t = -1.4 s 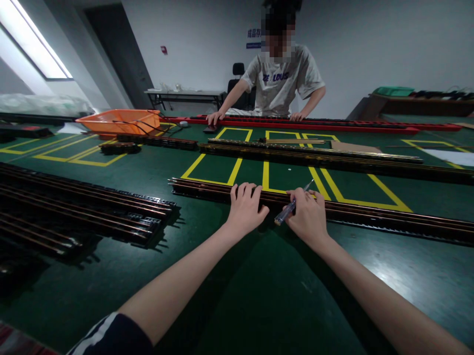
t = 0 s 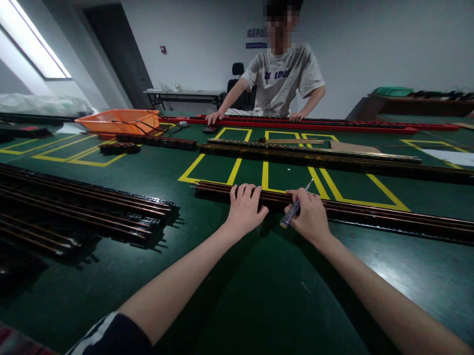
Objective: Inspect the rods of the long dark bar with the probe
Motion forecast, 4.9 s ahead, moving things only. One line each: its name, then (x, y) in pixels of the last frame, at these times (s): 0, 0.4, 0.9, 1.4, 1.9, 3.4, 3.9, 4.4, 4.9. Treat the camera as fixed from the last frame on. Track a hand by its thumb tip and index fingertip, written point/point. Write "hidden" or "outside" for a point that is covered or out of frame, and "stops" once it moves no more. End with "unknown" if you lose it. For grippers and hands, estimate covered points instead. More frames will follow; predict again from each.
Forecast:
long dark bar with copper rods: (337, 212) (337, 212) (338, 212) (342, 213) (344, 213) (350, 214) (351, 214) stops

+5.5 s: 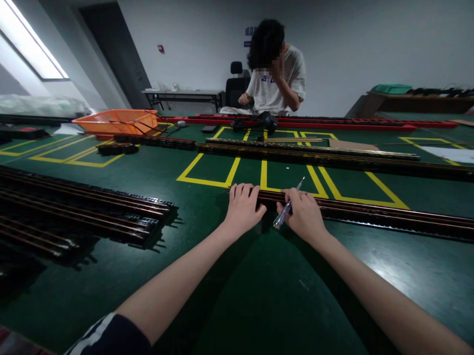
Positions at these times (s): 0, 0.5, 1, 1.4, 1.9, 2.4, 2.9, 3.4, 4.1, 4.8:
long dark bar with copper rods: (353, 213) (353, 214) (353, 213) (356, 213) (354, 212) (347, 209) (335, 207) stops
screwdriver-like probe with clear handle: (288, 205) (287, 204) (291, 205) (296, 204) (298, 208) (297, 212) (300, 213) (311, 176) (275, 174) (273, 175)
left hand: (262, 202)/(259, 189) (262, 203)/(260, 189) (262, 201)/(260, 190) (258, 201)/(254, 185) (257, 204)/(252, 186) (249, 204)/(245, 186) (249, 207)/(245, 191) stops
right hand: (280, 202)/(284, 203) (284, 204)/(283, 203) (293, 206)/(288, 204) (296, 206)/(295, 203) (294, 206)/(295, 205) (290, 208)/(289, 204) (289, 207)/(292, 208) (287, 167)/(280, 178) (265, 174)/(267, 179) (263, 173)/(264, 181)

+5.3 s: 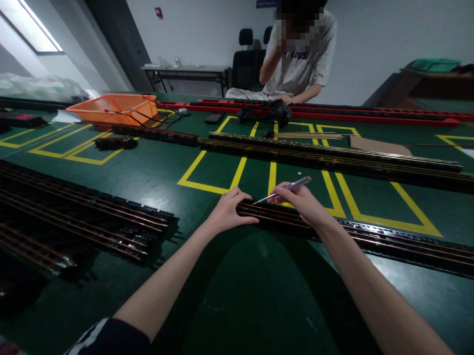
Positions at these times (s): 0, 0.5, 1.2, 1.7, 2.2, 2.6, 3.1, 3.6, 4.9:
long dark bar with copper rods: (355, 236) (355, 237) (354, 237) (358, 237) (366, 238) (359, 238) (356, 237) stops
left hand: (255, 220)/(252, 202) (256, 220)/(252, 202) (255, 220)/(252, 203) (255, 219)/(251, 203) (248, 216)/(247, 202) (240, 213)/(242, 197) (242, 213)/(248, 200) (240, 213)/(248, 199) (229, 214)/(240, 195)

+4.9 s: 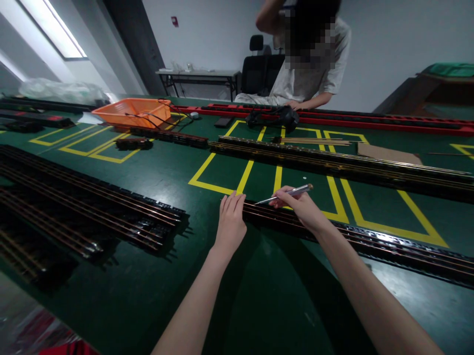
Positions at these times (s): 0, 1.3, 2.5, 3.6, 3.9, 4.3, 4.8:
screwdriver-like probe with clear handle: (285, 195) (290, 199) (294, 198) stops
left hand: (236, 213)/(247, 197) (241, 220)/(245, 207) (264, 226)/(251, 207) (252, 217)/(247, 201) (249, 216)/(247, 202) (249, 216)/(247, 202) (245, 216)/(246, 202)
right hand: (274, 191)/(273, 198) (279, 195)/(280, 203) (282, 193)/(283, 200) (282, 194)/(283, 202) (284, 194)/(286, 201) (286, 193)/(288, 200) (282, 192)/(284, 201)

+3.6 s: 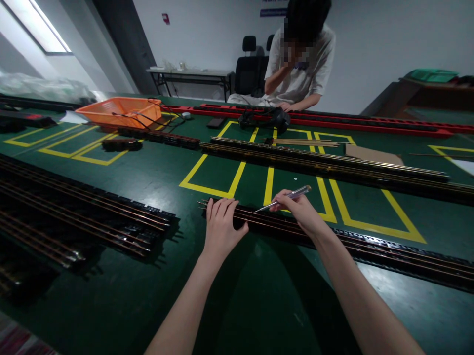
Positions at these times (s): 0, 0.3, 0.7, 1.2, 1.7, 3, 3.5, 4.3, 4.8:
long dark bar with copper rods: (339, 244) (338, 244) (338, 244) (336, 243) (331, 243) (332, 243) (329, 243) stops
left hand: (243, 219)/(239, 203) (241, 218)/(239, 204) (241, 218)/(239, 204) (237, 218)/(238, 204) (227, 216)/(229, 200) (244, 220)/(240, 203) (245, 220)/(241, 205) (229, 218)/(230, 207) (237, 222)/(240, 207)
right hand: (272, 196)/(274, 203) (275, 195)/(276, 202) (276, 195)/(279, 201) (273, 194)/(274, 203) (264, 194)/(264, 202) (276, 195)/(276, 201) (279, 195)/(281, 201) (266, 197)/(267, 204) (268, 196)/(270, 204)

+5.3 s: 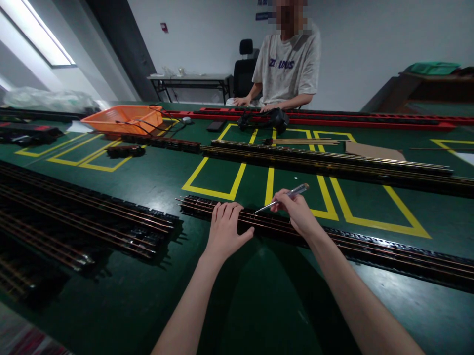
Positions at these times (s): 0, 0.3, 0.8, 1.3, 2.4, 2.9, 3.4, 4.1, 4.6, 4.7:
screwdriver-like probe with clear handle: (283, 199) (286, 200) (292, 202) (293, 203) (292, 202) (295, 202) (300, 202) (303, 202) (300, 202) (297, 202)
left hand: (251, 226)/(244, 210) (253, 227)/(244, 210) (254, 227)/(244, 210) (252, 225)/(244, 210) (244, 219)/(248, 207) (251, 225)/(251, 209) (259, 226)/(251, 212) (259, 225)/(251, 212) (256, 223)/(252, 211) (253, 222)/(250, 210)
right hand: (273, 194)/(274, 202) (275, 197)/(277, 204) (282, 199)/(283, 206) (282, 199)/(284, 206) (279, 198)/(281, 206) (283, 198)/(285, 206) (290, 198)/(293, 206) (293, 198)/(296, 206) (288, 198)/(291, 206) (284, 200)/(287, 207)

